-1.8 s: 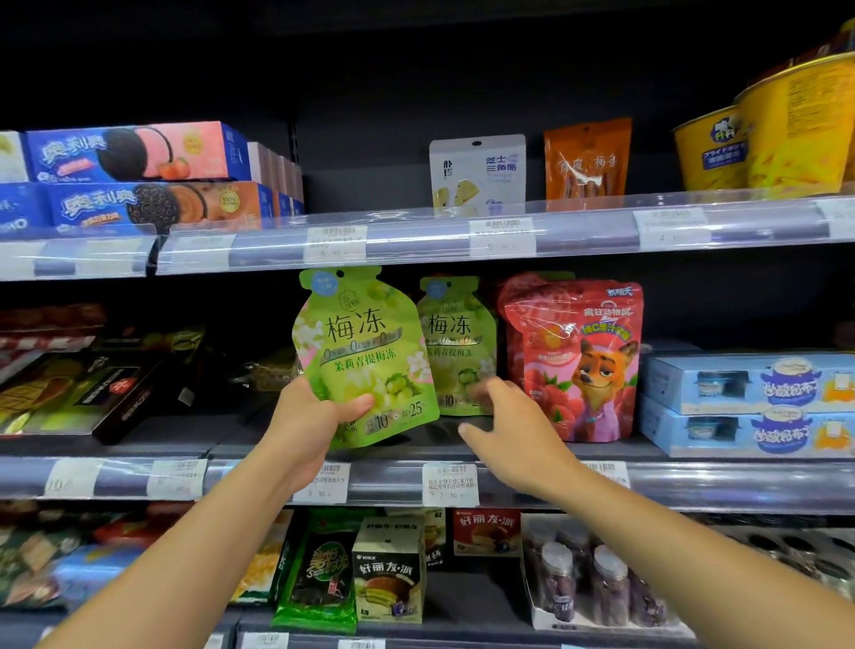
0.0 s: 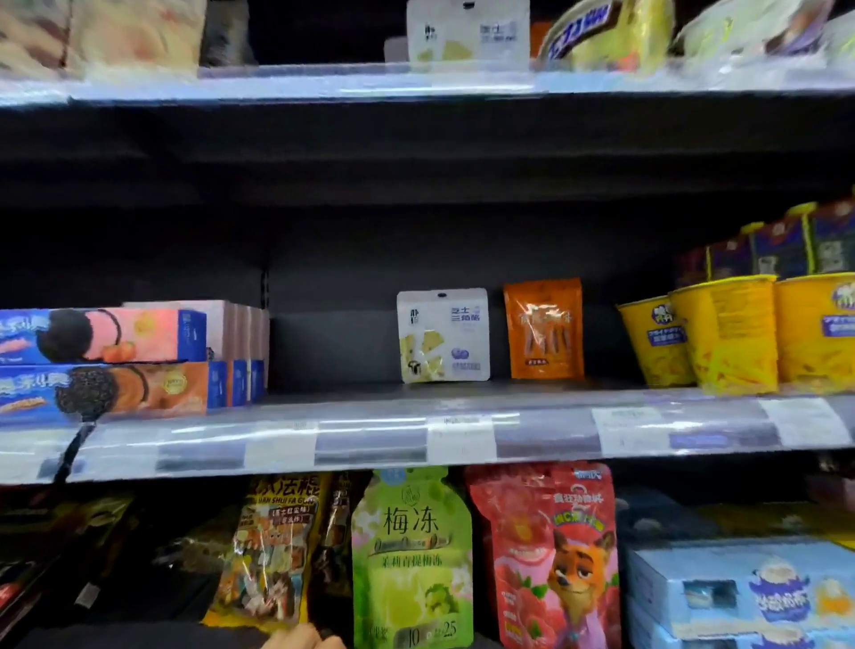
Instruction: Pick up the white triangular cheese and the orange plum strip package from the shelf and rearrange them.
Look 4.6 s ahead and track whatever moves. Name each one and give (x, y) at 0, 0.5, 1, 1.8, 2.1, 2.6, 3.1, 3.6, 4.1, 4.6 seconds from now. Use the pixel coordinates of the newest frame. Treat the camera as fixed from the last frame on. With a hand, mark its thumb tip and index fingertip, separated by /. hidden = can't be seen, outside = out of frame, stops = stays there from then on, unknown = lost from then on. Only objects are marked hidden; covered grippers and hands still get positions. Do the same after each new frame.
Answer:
white triangle cheese pouch: (468, 32) (468, 32) (468, 32) (468, 32) (468, 32) (466, 33) (465, 64) (432, 44) (358, 34) (357, 24)
orange plum strip pouch: (540, 37) (540, 37) (540, 37) (540, 37) (540, 37) (540, 37) (540, 37) (540, 37) (518, 74) (513, 85)

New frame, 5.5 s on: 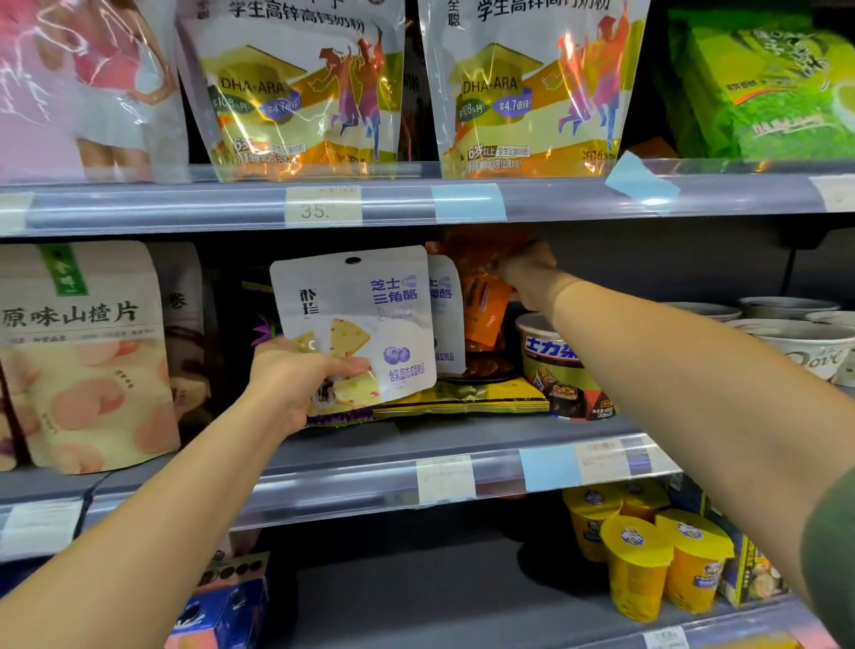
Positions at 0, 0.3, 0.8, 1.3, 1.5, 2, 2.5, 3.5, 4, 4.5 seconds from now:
white triangle cheese pouch: (357, 328) (378, 318) (383, 316) (384, 344) (401, 374) outside (410, 558) (403, 496) (413, 483) (426, 484)
orange plum strip pouch: (486, 288) (496, 289) (557, 345) (625, 417) (712, 473) outside (541, 555) (510, 478) (507, 480) (517, 495)
left hand: (372, 368)/(341, 341) (396, 352)/(366, 330) (405, 350)/(369, 328) (411, 389)/(379, 358) (434, 441)/(390, 392) outside (421, 603)/(401, 562) (411, 525)/(398, 498) (419, 514)/(410, 491) (425, 513)/(416, 489)
right hand: (483, 255)/(499, 255) (507, 256)/(515, 258) (572, 311)/(578, 315) (643, 374)/(645, 365) (722, 425)/(709, 408) (706, 635)/(694, 630) (550, 520)/(547, 511) (521, 459)/(525, 457) (507, 519)/(533, 507) (492, 574)/(498, 542)

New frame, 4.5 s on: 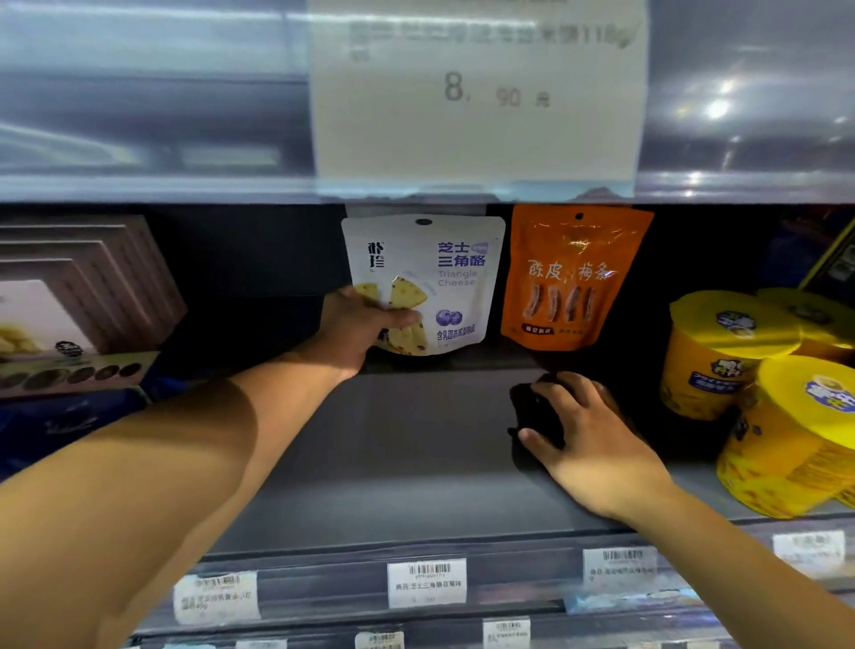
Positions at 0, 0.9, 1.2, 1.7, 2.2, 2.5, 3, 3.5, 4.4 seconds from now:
white triangle cheese pouch: (423, 282) (452, 313) stops
white triangle cheese pouch: outside outside outside outside outside outside outside outside (820, 57)
left hand: (418, 325)/(407, 289) (411, 509)/(386, 431) unknown
right hand: (515, 420)/(529, 376) (591, 505)/(587, 397) unknown

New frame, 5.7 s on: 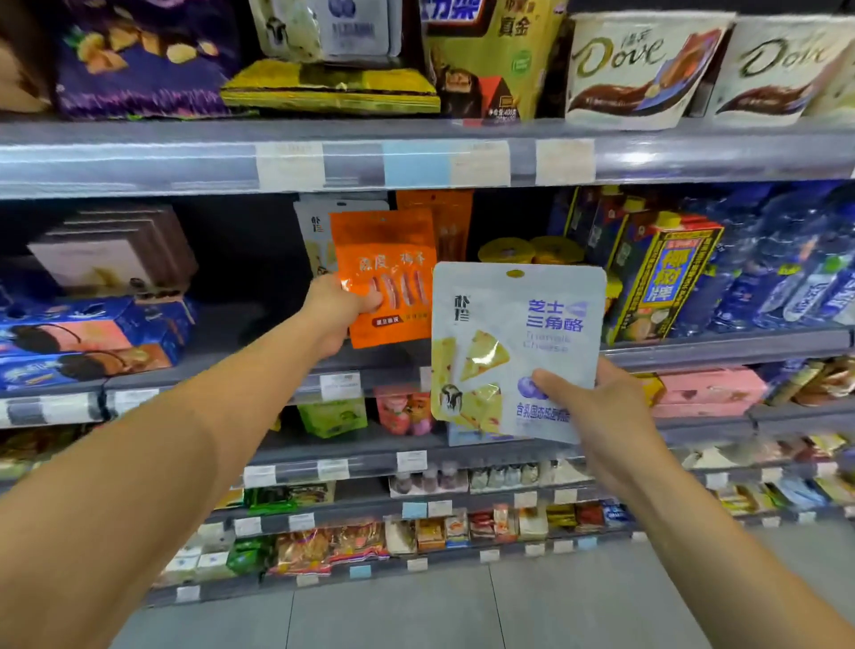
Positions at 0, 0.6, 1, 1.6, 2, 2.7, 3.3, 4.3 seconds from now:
white triangle cheese pouch: (516, 351) (493, 324) (498, 332) (480, 341) (378, 285) (345, 265) (341, 263) (323, 263)
orange plum strip pouch: (387, 276) (415, 249) (425, 252) (423, 251) (424, 268) stops
left hand: (386, 298)/(380, 281) (418, 266)/(407, 256) (419, 274)/(412, 263) (405, 291)/(394, 271) (303, 322)/(298, 321) (280, 346)/(276, 321) (280, 346)/(275, 320) (236, 153)/(237, 107)
right hand: (531, 371)/(535, 356) (515, 346)/(522, 326) (520, 361)/(523, 339) (500, 364)/(506, 344) (394, 307)/(399, 288) (356, 285)/(367, 266) (375, 286)/(380, 279) (363, 146)/(360, 81)

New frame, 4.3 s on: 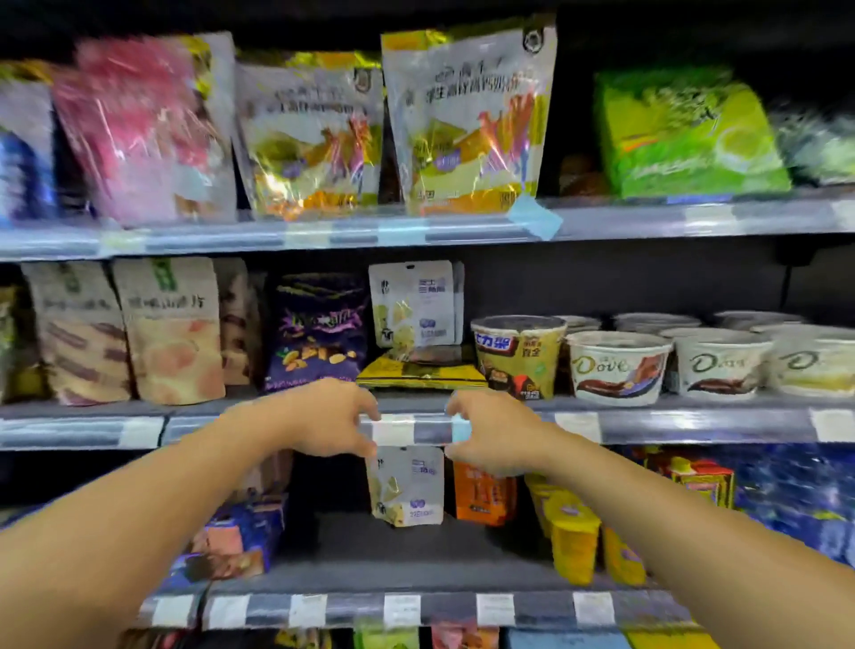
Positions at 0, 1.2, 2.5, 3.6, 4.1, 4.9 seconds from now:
white triangle cheese pouch: (413, 304) (409, 305) (453, 322) (459, 344) (503, 402) (449, 536)
white triangle cheese pouch: (460, 302) (460, 302) (428, 304) (406, 306) (367, 364) (301, 564)
left hand: (379, 447)/(377, 414) (384, 345)/(383, 317) (444, 317)/(430, 319) (415, 325)/(391, 314) (377, 392)/(360, 358) (291, 599)/(289, 563)
right hand: (444, 445)/(443, 404) (411, 327)/(447, 312) (459, 346)/(470, 338) (458, 370)/(466, 355) (494, 438)/(503, 409) (464, 564)/(466, 542)

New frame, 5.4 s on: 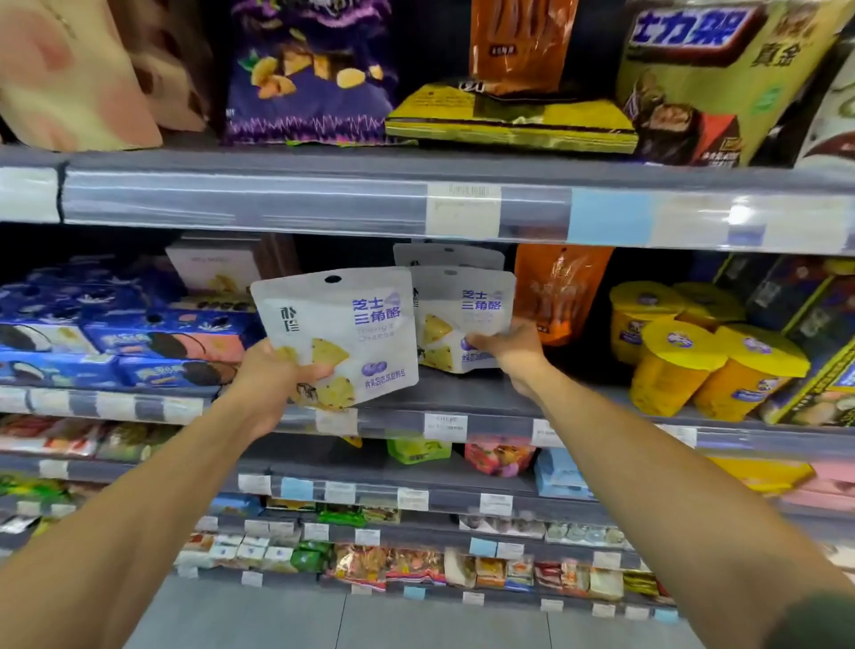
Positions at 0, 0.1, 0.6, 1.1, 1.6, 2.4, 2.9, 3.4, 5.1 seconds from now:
white triangle cheese pouch: (461, 318) (456, 319) (465, 316) (446, 281) (446, 281) (446, 281) (446, 281) hidden hidden
white triangle cheese pouch: (338, 337) (335, 337) (373, 338) (444, 345) (448, 346) (444, 333) stops
orange plum strip pouch: (521, 40) (521, 40) (521, 40) (521, 40) (521, 40) (521, 40) (521, 40) (531, 33) (629, 112)
left hand: (335, 369)/(328, 338) (334, 369)/(328, 338) (366, 368)/(363, 336) (426, 370)/(417, 340) (427, 377)/(415, 348) (428, 396)/(417, 360) (527, 63)/(484, 10) (480, 105)/(469, 53) outside
right hand: (464, 345)/(469, 332) (462, 346)/(466, 332) (486, 355)/(501, 333) (531, 395)/(539, 382) (530, 397)/(538, 379) (596, 407)/(592, 376) (618, 110)/(612, 44) outside outside

